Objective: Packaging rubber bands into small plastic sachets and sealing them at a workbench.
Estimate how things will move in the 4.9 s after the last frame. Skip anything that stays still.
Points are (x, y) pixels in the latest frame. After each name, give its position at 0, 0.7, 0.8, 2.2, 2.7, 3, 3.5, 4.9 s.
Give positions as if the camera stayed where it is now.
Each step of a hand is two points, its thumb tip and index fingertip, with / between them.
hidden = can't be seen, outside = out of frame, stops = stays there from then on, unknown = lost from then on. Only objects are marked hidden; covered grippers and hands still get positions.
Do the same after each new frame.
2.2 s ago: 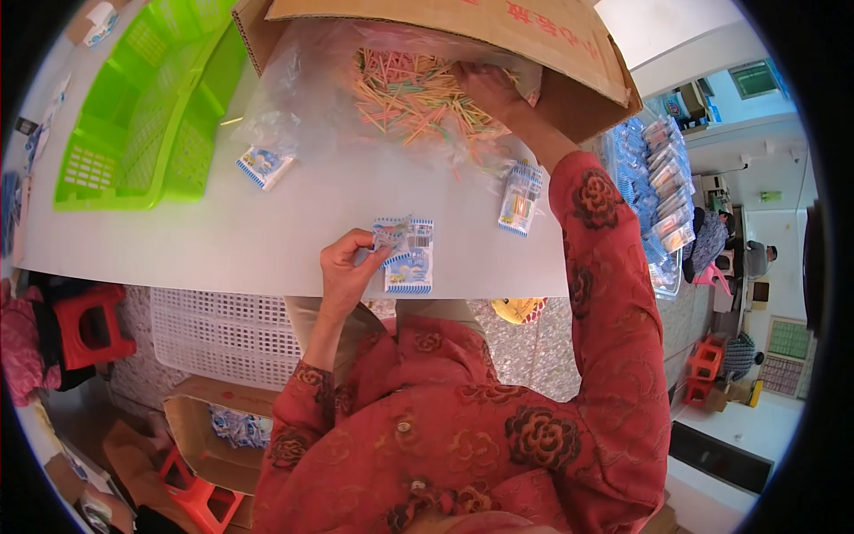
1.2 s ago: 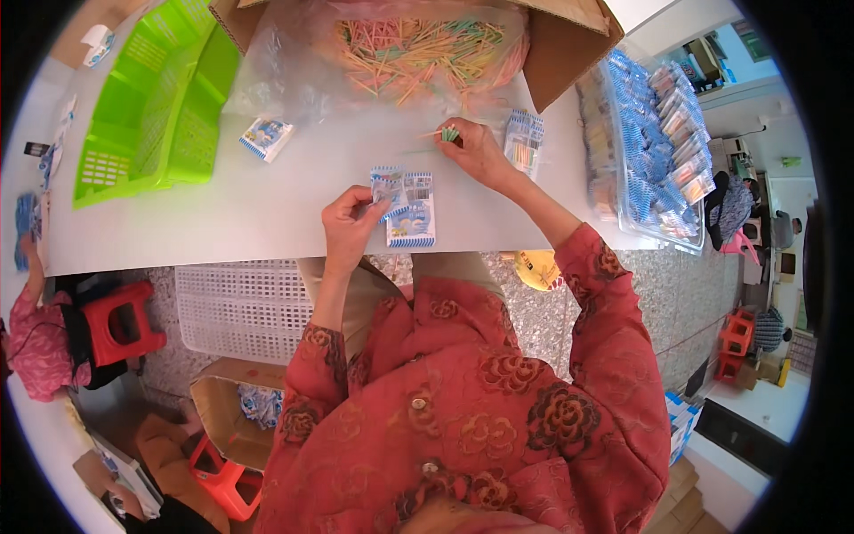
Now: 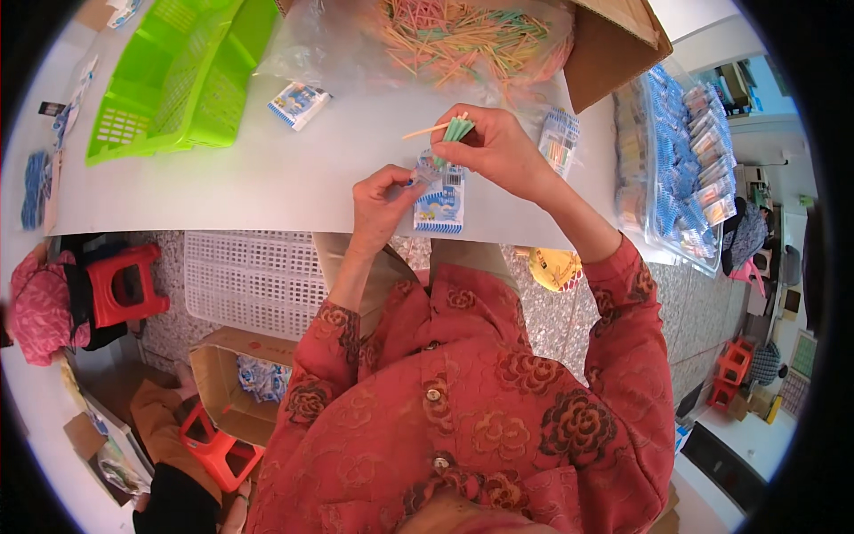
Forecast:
blue-and-white plastic sachet: (423, 172) (428, 150) (428, 147) (370, 156) (380, 158) (383, 158) (385, 159) (379, 154)
bunch of mostly green bands: (454, 132) (435, 134) (436, 131) (370, 147) (381, 145) (385, 145) (386, 146) (379, 141)
few green and orange bands: hidden hidden hidden hidden hidden (402, 107) (389, 135) hidden
left hand: (417, 188)/(415, 183) (420, 171)/(418, 166) (420, 169)/(417, 163) (369, 175)/(364, 173) (376, 177)/(373, 174) (378, 178)/(376, 175) (378, 179)/(374, 175) (376, 178)/(376, 162)
right hand: (437, 149)/(439, 147) (434, 122)/(433, 126) (434, 116)/(431, 121) (431, 142)/(434, 139) (433, 124)/(419, 110) (403, 115)/(391, 100) (385, 125)/(373, 111) (392, 134)/(382, 114)

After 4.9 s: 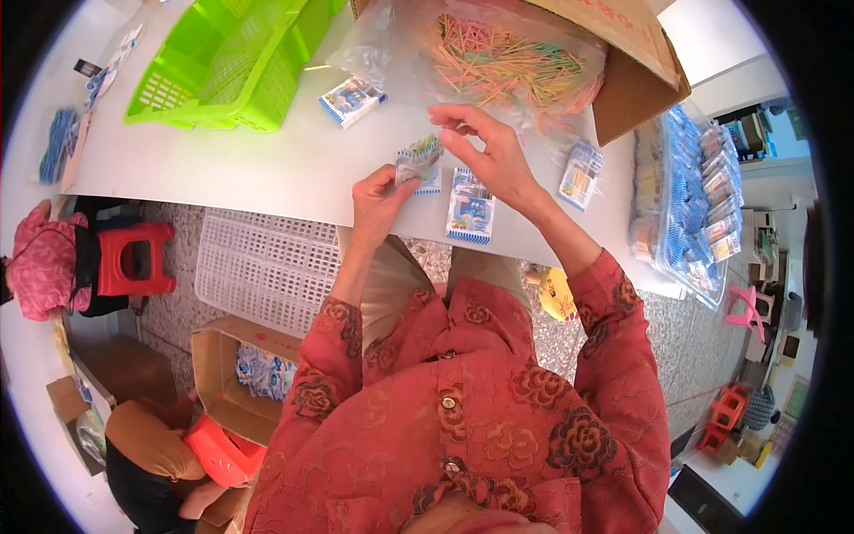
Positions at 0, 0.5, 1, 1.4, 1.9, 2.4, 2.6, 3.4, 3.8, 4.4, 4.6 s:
blue-and-white plastic sachet: (419, 163) (445, 159) (464, 161) (458, 169) (437, 170) (445, 174) (444, 174) (454, 170) stops
bunch of mostly green bands: (420, 151) (442, 168) (463, 171) (455, 178) hidden hidden hidden hidden hidden hidden hidden
few orange bands: hidden hidden hidden hidden hidden hidden hidden hidden (495, 122) (473, 141) (465, 146)
left hand: (413, 185)/(415, 170) (417, 167)/(422, 162) (450, 179)/(449, 166) (450, 193)/(448, 177) (433, 185)/(428, 185) (439, 189)/(433, 189) (437, 191)/(433, 191) (444, 189)/(437, 188) stops
right hand: (441, 142)/(433, 123) (469, 145)/(461, 141) (471, 173)/(463, 159) (466, 182)/(471, 179) (528, 72)/(523, 64) (523, 60)/(519, 53) (509, 67)/(504, 59) (515, 56)/(514, 53) (500, 112)/(496, 108) (471, 137)/(468, 133) (464, 145)/(460, 138)

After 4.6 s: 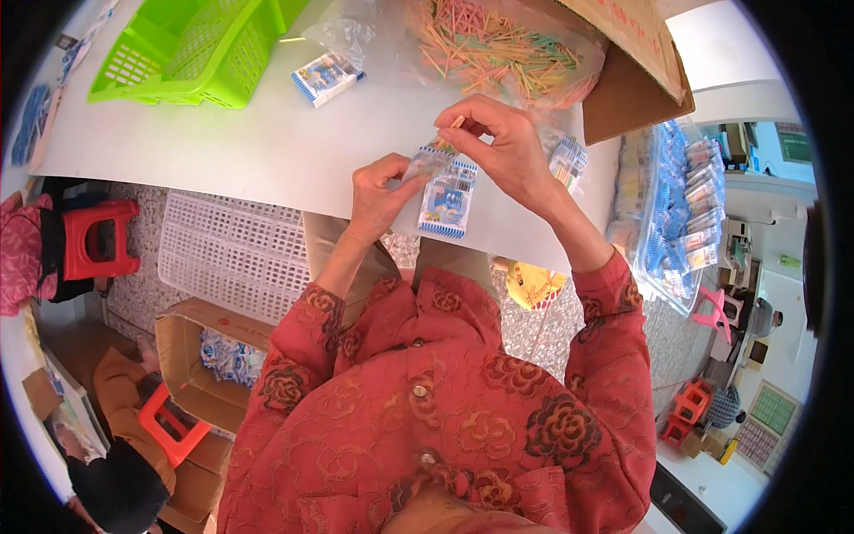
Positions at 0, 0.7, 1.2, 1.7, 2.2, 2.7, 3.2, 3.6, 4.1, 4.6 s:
blue-and-white plastic sachet: (430, 160) (434, 160) (479, 157) (519, 198) (554, 178) (562, 185) stops
bunch of mostly green bands: hidden hidden (476, 168) (513, 209) (540, 198) (562, 188) stops
left hand: (422, 179)/(413, 176) (427, 181)/(424, 169) (433, 155)/(438, 146) (453, 197)/(458, 188) (420, 208)/(409, 174) (428, 214)/(414, 176) (428, 214)/(415, 176) (425, 214)/(414, 175) (426, 213)/(414, 172) (427, 210)/(411, 159)
right hand: (447, 133)/(444, 126) (455, 133)/(435, 122) (493, 149)/(485, 154) (506, 198)/(503, 175) (550, 175)/(571, 158) (450, 183)/(456, 153) (450, 176)/(457, 159) (451, 171)/(456, 160) (448, 165)/(452, 158) (455, 174)/(461, 158)

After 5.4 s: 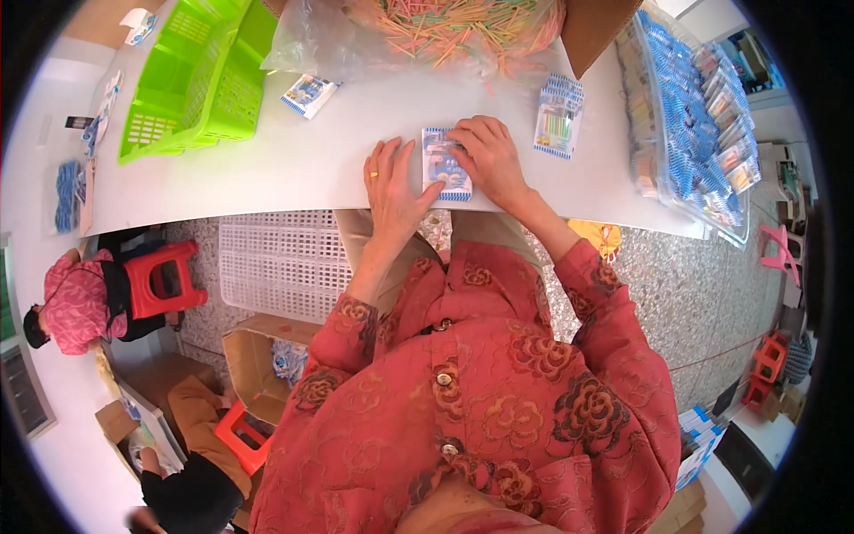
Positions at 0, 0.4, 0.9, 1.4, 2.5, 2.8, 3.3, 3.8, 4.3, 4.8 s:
blue-and-white plastic sachet: (446, 164) (446, 164) (446, 164) (446, 164) (466, 168) (497, 163) (474, 165) (458, 161) (448, 157) (447, 175)
left hand: (438, 186)/(408, 145) (438, 186)/(409, 145) (342, 446)/(473, 370) outside (430, 158)/(438, 172) (431, 147)/(428, 156) (464, 170)/(463, 168) (454, 179)/(445, 187) (447, 181)/(438, 181) (443, 186)/(434, 182)
right hand: (455, 151)/(452, 133) (451, 145)/(451, 133) (470, 135)/(468, 129) (472, 130)/(468, 122) (460, 146)/(463, 141) (491, 140)/(491, 133) (469, 139)/(468, 134) (469, 148)/(470, 147) (469, 154)/(464, 120) (456, 188)/(459, 179)

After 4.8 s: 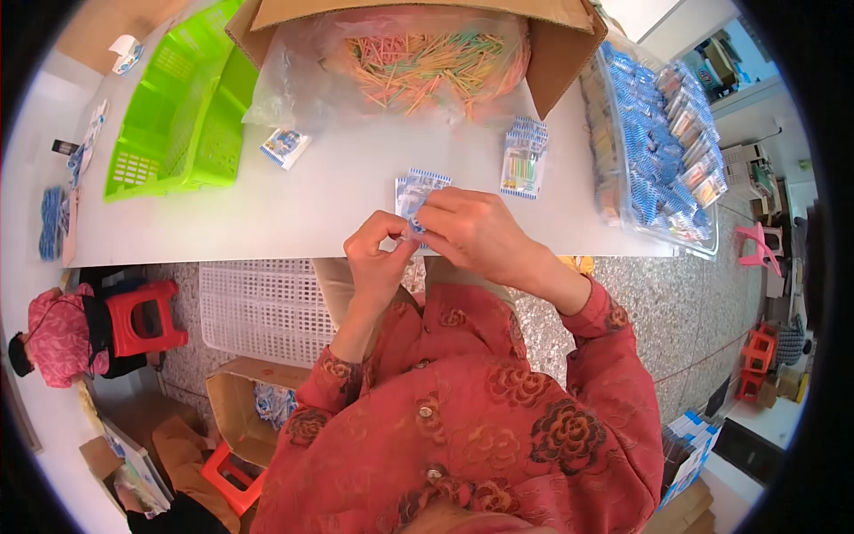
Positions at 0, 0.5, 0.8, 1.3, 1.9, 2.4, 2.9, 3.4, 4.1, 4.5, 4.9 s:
blue-and-white plastic sachet: (418, 224) (397, 212) (400, 206) (410, 192) (398, 223) (393, 208) (391, 192) (412, 181) (383, 204) (390, 208) (365, 213)
left hand: (414, 234)/(406, 231) (401, 215)/(398, 207) (404, 213)/(401, 207) (405, 212)/(403, 205) (397, 219)/(394, 213) (397, 209)/(394, 203) (402, 206)/(401, 204) (407, 205)/(404, 205) (380, 216)/(375, 217) (383, 218)/(378, 219) (369, 222)/(356, 231)
right hand: (426, 237)/(429, 228) (408, 213)/(412, 210) (406, 208)/(410, 205) (439, 169)/(430, 148) (397, 226)/(397, 216) (402, 209)/(405, 204) (396, 199)/(391, 191) (446, 164)/(439, 147) (444, 64)/(435, 59) (432, 63)/(431, 63) (411, 79)/(412, 77)

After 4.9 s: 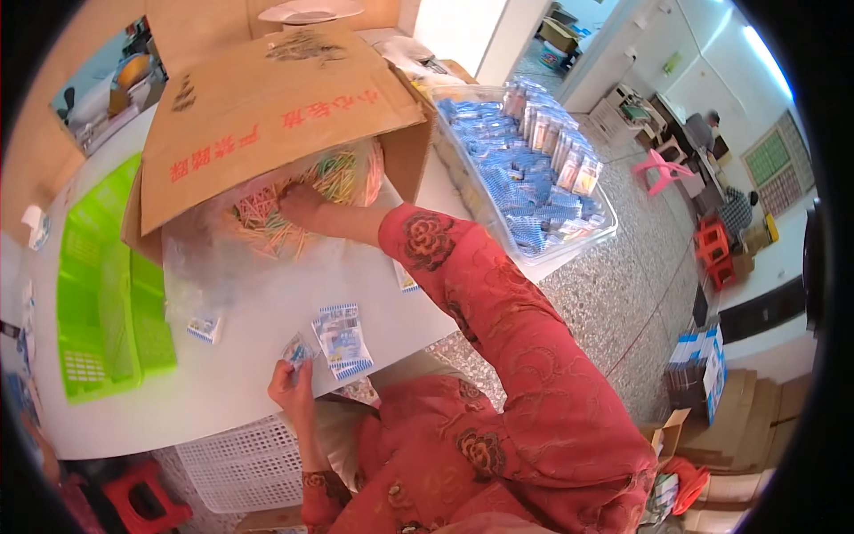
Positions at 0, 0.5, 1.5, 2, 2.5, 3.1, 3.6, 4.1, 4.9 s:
blue-and-white plastic sachet: (298, 352) (307, 343) (317, 316) (323, 303) (310, 285) (307, 284) (308, 290) (313, 292) (311, 305)
bunch of mostly orange and yellow bands: hidden (316, 158) (322, 271) (319, 269) (299, 273) (304, 265) (306, 278) (319, 302) (312, 314)
left hand: (304, 362)/(296, 373) (309, 354)/(304, 359) (316, 335)/(309, 333) (324, 325)/(317, 325) (314, 306)/(308, 306) (312, 309)/(308, 303) (316, 316)/(312, 305) (299, 315)/(294, 303) (313, 324)/(306, 316)
right hand: (287, 213)/(288, 210) (307, 179)/(307, 170) (314, 289)/(316, 293) (313, 294)/(313, 290) (302, 260)/(293, 261) (300, 241)/(279, 228) (307, 256)/(282, 237) (323, 271)/(318, 274) (325, 308)/(311, 298)

